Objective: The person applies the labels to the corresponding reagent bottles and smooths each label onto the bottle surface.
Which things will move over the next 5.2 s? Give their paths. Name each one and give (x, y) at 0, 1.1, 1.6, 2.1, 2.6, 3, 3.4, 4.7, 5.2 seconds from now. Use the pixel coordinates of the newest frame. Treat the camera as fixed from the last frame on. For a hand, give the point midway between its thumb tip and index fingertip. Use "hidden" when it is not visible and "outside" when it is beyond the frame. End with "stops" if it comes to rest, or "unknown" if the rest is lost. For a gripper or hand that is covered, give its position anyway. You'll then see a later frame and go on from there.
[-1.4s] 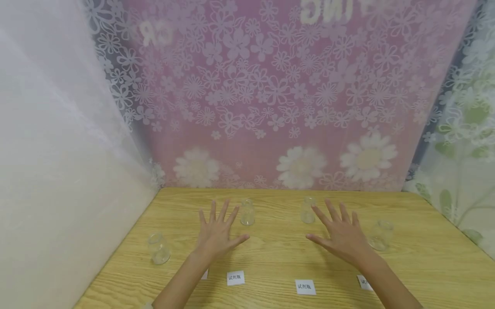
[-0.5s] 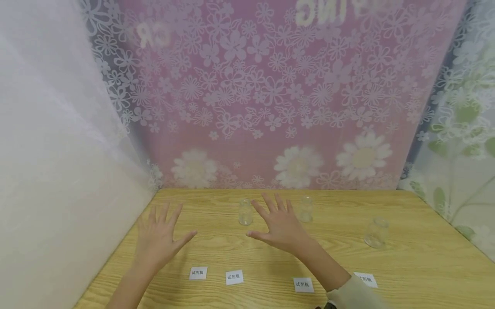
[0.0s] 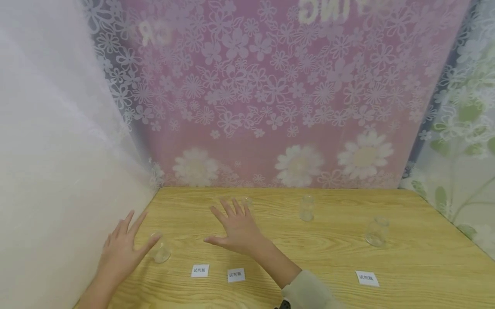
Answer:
clear glass reagent bottle: (160, 250) (158, 245) (163, 245) (177, 243) (190, 239) (197, 238) (201, 238) stops
left hand: (159, 222) (156, 240) (165, 240) (178, 238) (191, 235) (199, 233) (204, 232) (204, 267) (203, 268)

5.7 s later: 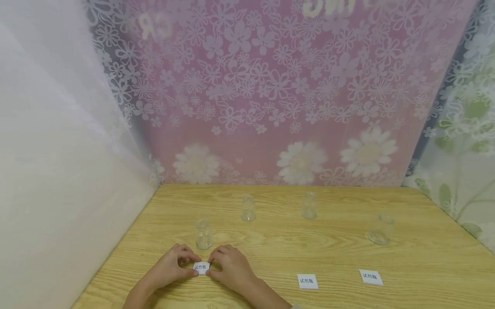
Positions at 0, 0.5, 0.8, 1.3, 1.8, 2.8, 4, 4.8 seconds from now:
white printed label: (201, 268) (202, 266) (202, 266) (202, 264) (201, 258) (205, 252) stops
left hand: (205, 266) (206, 265) (205, 263) (204, 257) (203, 251) (203, 246) (205, 251) (208, 251)
right hand: (213, 268) (213, 266) (213, 265) (214, 263) (214, 257) (218, 248) (219, 247) (213, 251)

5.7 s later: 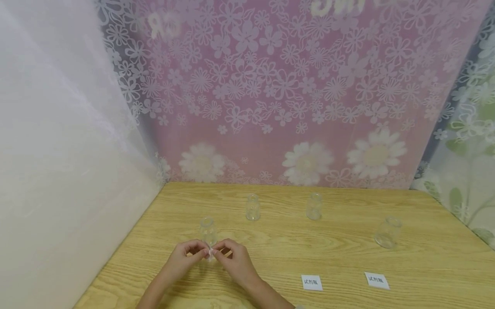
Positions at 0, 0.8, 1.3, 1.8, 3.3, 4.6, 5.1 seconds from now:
white label backing paper: hidden hidden (204, 250) (203, 249) (190, 250) (188, 256) (187, 256)
left hand: (214, 250) (210, 251) (208, 244) (205, 242) (190, 242) (188, 250) (187, 246)

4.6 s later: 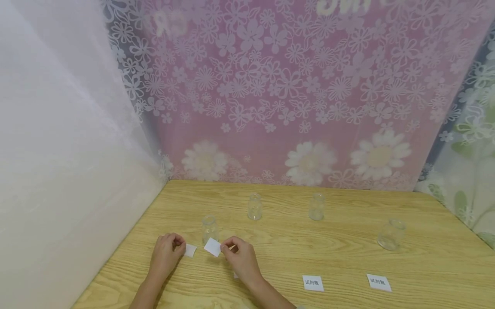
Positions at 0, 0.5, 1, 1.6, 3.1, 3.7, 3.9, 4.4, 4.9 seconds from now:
left hand: (190, 243) (189, 240) (215, 251) (220, 252) (215, 243) (213, 245) (212, 243) (209, 241) (208, 239)

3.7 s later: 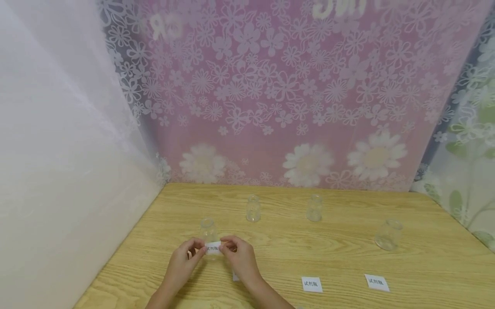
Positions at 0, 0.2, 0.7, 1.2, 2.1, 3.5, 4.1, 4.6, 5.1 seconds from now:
left hand: (211, 247) (211, 246) (207, 244) (207, 242) (207, 241) (205, 235) stops
right hand: (225, 243) (225, 244) (221, 242) (220, 241) (220, 240) (221, 236) (211, 232) (215, 233) (219, 233)

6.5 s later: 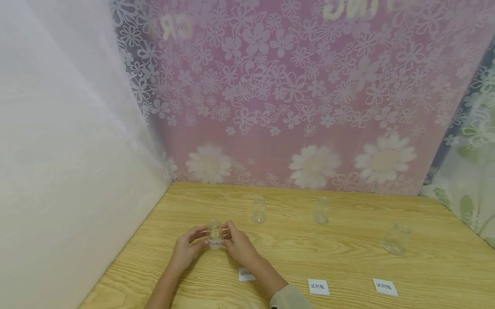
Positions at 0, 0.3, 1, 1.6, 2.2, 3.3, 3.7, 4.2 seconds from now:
clear glass reagent bottle: (259, 209) (259, 209) (259, 209) (259, 209) (259, 209) (258, 220) (257, 225) (256, 230)
left hand: (214, 234) (214, 233) (212, 230) (237, 204) (260, 205) (260, 216) (259, 220) (258, 226)
right hand: (225, 234) (226, 233) (228, 232) (272, 205) (269, 203) (267, 215) (267, 219) (265, 224)

